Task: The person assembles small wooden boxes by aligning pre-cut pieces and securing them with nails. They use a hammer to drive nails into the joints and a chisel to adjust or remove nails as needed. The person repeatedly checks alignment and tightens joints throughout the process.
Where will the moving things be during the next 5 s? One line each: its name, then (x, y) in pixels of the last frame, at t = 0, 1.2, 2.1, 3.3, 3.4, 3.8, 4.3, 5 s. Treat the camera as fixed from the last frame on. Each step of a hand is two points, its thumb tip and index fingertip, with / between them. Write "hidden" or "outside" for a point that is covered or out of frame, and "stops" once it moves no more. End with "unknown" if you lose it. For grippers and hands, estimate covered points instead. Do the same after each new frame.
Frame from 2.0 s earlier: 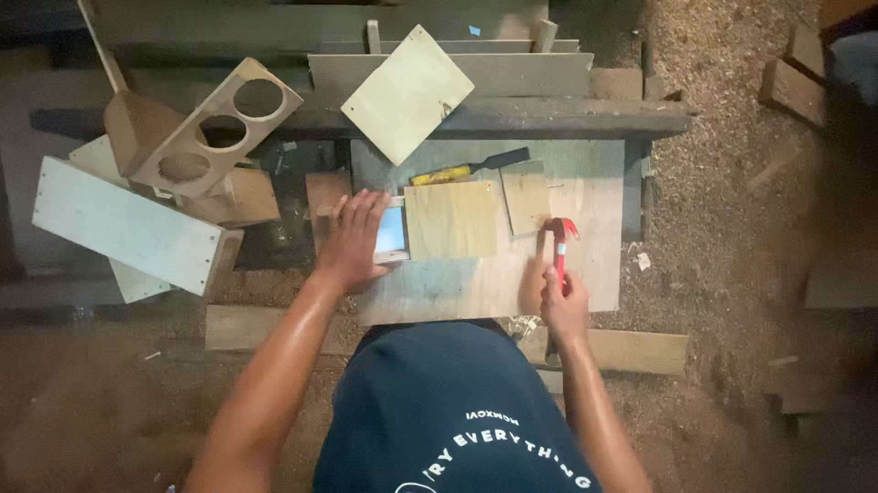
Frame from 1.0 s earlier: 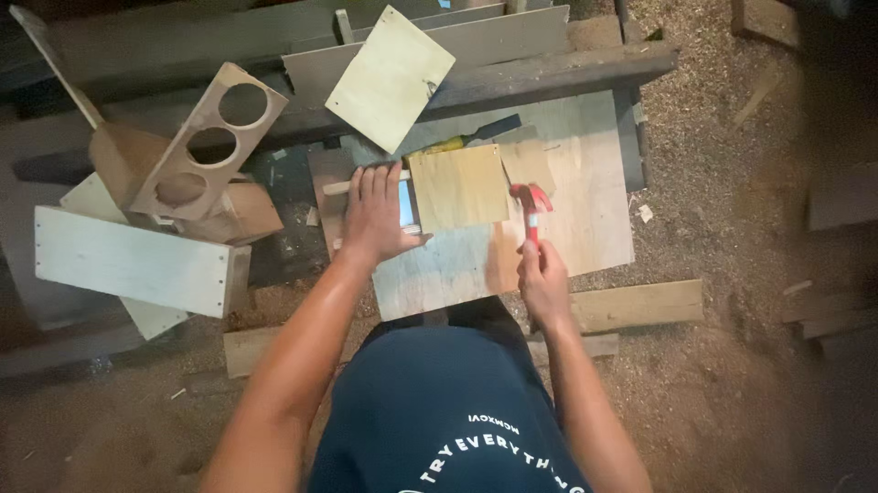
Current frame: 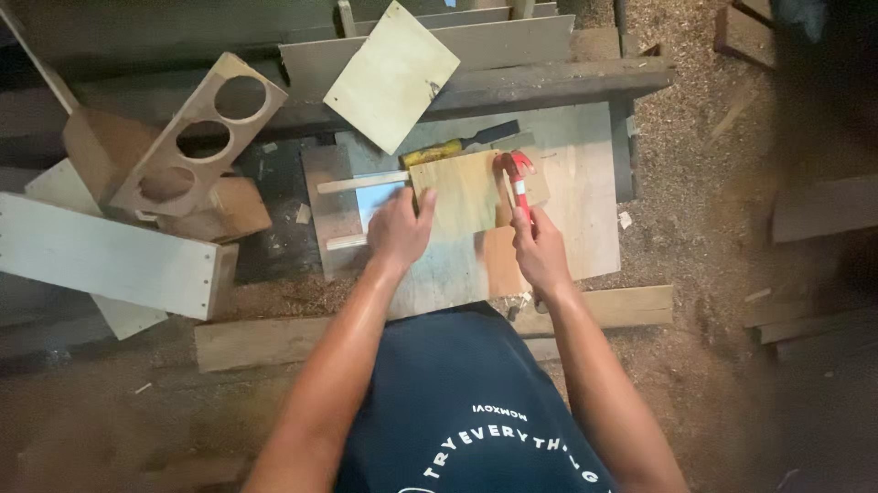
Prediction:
red claw hammer: (521, 199) (518, 196) (555, 191) (554, 186) (557, 188) (555, 193) (559, 209) (559, 209)
wooden box frame with blue-white panel: (384, 208) (376, 206) (370, 202) (370, 203) (365, 202) (340, 203) (370, 222) (411, 289)
square plywood panel: (457, 193) (456, 193) (455, 189) (449, 194) (443, 193) (416, 195) (385, 214) (379, 331)
left hand: (434, 192)/(414, 205) (436, 186)/(420, 190) (434, 181)/(417, 185) (429, 186)/(411, 195) (417, 182)/(403, 202) (372, 171)/(389, 182) (340, 180)/(339, 198) (419, 394)/(390, 290)
right hand: (518, 210)/(512, 226) (514, 201)/(519, 207) (544, 204)/(538, 208) (545, 193)/(552, 204) (547, 194)/(559, 200) (535, 202)/(574, 182) (419, 269)/(436, 158) (401, 386)/(462, 309)

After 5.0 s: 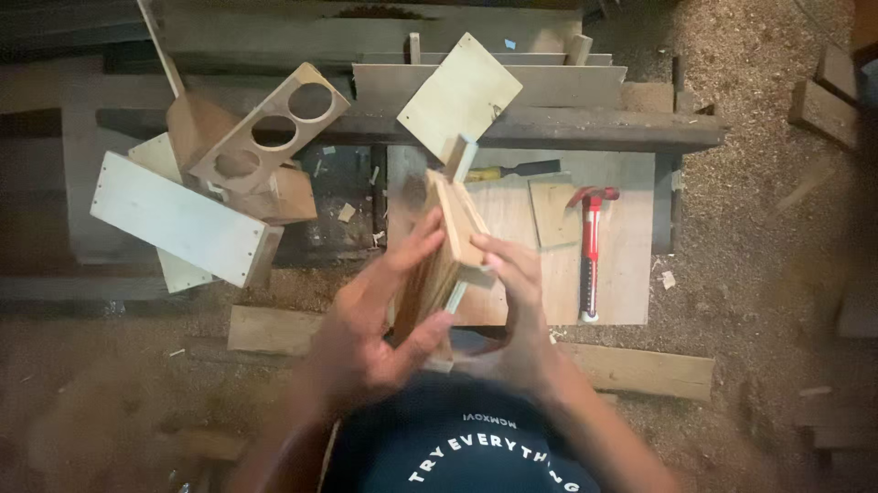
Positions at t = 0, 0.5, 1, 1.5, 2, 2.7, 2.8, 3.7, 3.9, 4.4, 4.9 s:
wooden box frame with blue-white panel: (450, 242) (474, 224) (464, 217) (477, 252) (492, 223) (441, 249) (444, 246) (460, 193) (461, 188) (456, 190) (453, 190)
square plywood panel: (418, 274) (441, 241) (447, 228) (457, 242) (486, 172) (477, 273) (476, 273) (506, 220) (503, 217) stops
left hand: (445, 321)/(434, 235) (407, 288)/(411, 242) (428, 265)/(428, 224) (458, 367)/(394, 268) (466, 265)/(443, 219) (458, 204)/(454, 231) (462, 208)/(449, 234) (514, 207)/(508, 181) (506, 197)/(503, 178) (504, 189)/(492, 185) (502, 183)/(493, 179)
right hand: (425, 347)/(490, 262) (422, 317)/(451, 286) (423, 305)/(472, 257) (433, 306)/(534, 231) (486, 264)/(555, 205) (509, 250)/(507, 233) (509, 251)/(505, 241) (517, 224)/(519, 214) (518, 214)/(518, 206) (513, 209)/(517, 202) (508, 207)/(527, 200)

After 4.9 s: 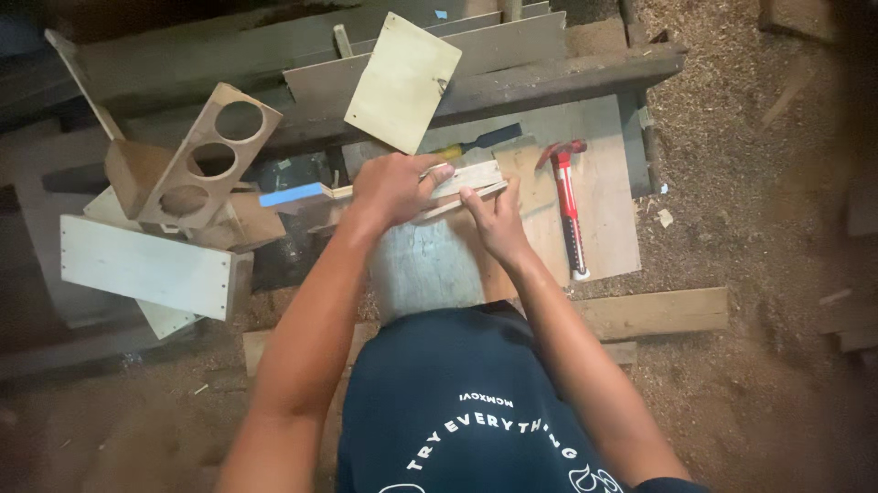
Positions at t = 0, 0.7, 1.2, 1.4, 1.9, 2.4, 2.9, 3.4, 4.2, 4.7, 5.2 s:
red claw hammer: (567, 196) (567, 196) (567, 196) (567, 196) (567, 196) (567, 196) (567, 196) (567, 196) (567, 196) (543, 217) (552, 243)
wooden box frame with blue-white panel: (391, 194) (372, 204) (389, 215) (395, 226) (387, 227) (406, 242) (361, 239) stops
square plywood panel: (457, 205) (470, 191) (482, 217) (558, 187) (548, 222) (521, 235) (520, 241) (510, 253) (386, 252) (400, 267) (467, 170)
left hand: (448, 172)/(442, 166) (433, 201)/(400, 173) (465, 198)/(423, 178) (467, 211)/(425, 190) (433, 183)/(391, 177) (441, 199)/(420, 196) (448, 182)/(448, 174) (448, 196)/(455, 186) (364, 252)/(360, 239) (377, 245)/(378, 244) (440, 143)/(431, 117)
right hand: (466, 191)/(487, 177) (459, 201)/(488, 169) (479, 188)/(525, 152) (497, 202)/(526, 164) (545, 204)/(565, 164) (532, 206)/(544, 181) (533, 210)/(546, 189) (516, 228)/(525, 193) (428, 211)/(426, 186) (536, 241)/(554, 228) (544, 268)/(544, 262)

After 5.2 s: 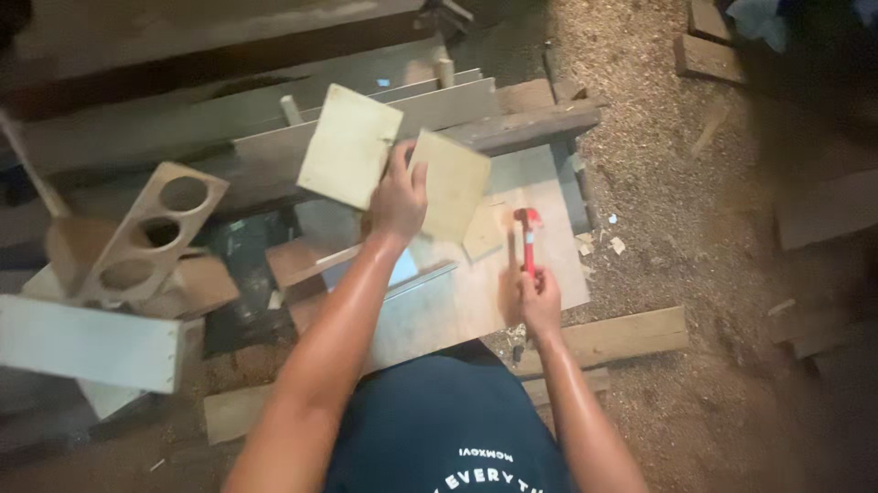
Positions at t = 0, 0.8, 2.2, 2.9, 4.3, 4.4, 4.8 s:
red claw hammer: (528, 251) (565, 189) (591, 122) (589, 134) (483, 219) (473, 222) (468, 247)
square plywood panel: (447, 186) (513, 107) (502, 98) (503, 95) (392, 267) (402, 285) (332, 299)
left hand: (422, 163)/(412, 141) (500, 108)/(497, 69) (529, 140)/(497, 69) (529, 142)/(496, 70) (384, 255)/(402, 250) (381, 269)/(395, 272) (331, 275)/(324, 267)
right hand: (523, 275)/(523, 270) (558, 203)/(554, 210) (583, 123)/(585, 139) (577, 138)/(568, 155) (483, 245)/(487, 233) (482, 245)/(472, 231) (430, 249)/(437, 256)

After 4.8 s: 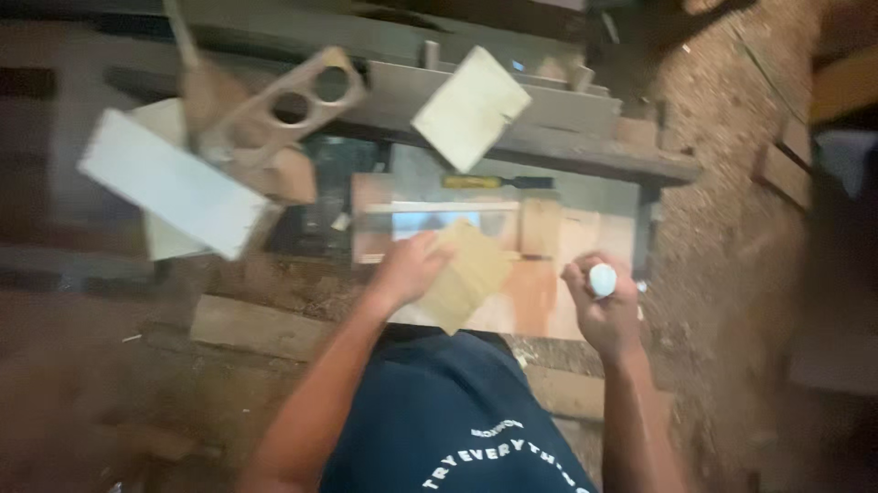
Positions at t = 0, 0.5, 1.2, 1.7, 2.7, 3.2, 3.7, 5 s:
red claw hammer: (599, 283) (460, 252) (510, 250) (597, 272) (624, 292) (604, 278) (603, 255) (619, 256)
square plywood panel: (461, 274) (430, 295) (446, 266) (454, 242) (449, 224) (449, 224) (460, 221) (633, 218)
left hand: (458, 251)/(444, 239) (449, 282)/(431, 265) (447, 243)/(437, 238) (455, 228)/(437, 198) (511, 266)/(504, 267) (561, 225)/(555, 213) (448, 272)/(426, 198) (479, 268)/(477, 250)
right hand: (571, 270)/(572, 279) (462, 173)/(471, 213) (553, 218)/(553, 247) (635, 244)/(635, 275) (615, 237)/(614, 248) (609, 234)/(605, 246) (608, 222)/(624, 215) (629, 243)/(630, 243)

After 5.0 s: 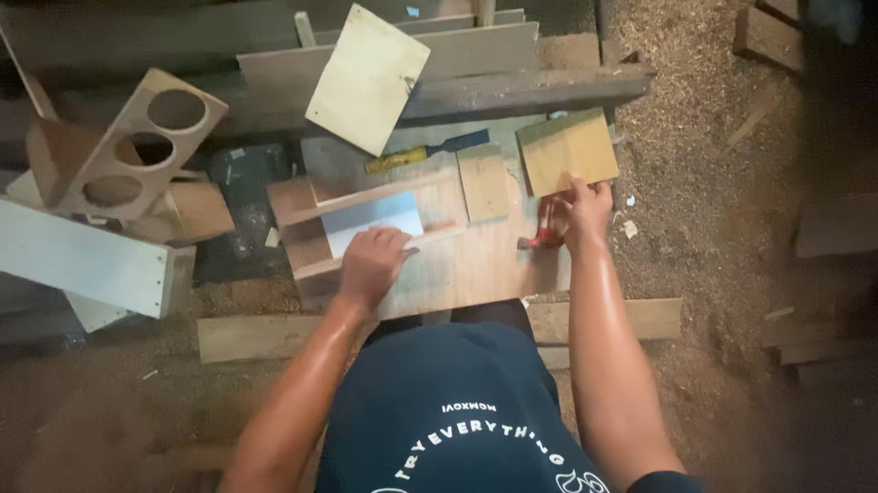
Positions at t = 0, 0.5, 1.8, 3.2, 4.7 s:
wooden box frame with blue-white panel: (368, 227) (359, 209) (391, 225) (385, 228) (381, 190)
small rectangular plywood piece: (483, 182) (482, 189) (462, 218) (398, 222) (395, 206)
yellow-handled chisel: (427, 152) (427, 152) (427, 152) (427, 152) (551, 267)
left hand: (417, 256)/(409, 239) (357, 206)/(361, 198) (396, 274)/(414, 189) (384, 221)/(368, 189) (399, 234)/(381, 174)
right hand: (578, 176)/(582, 174) (466, 222)/(501, 194) (473, 238)/(485, 222) (478, 192)/(475, 185) (534, 267)/(541, 255)

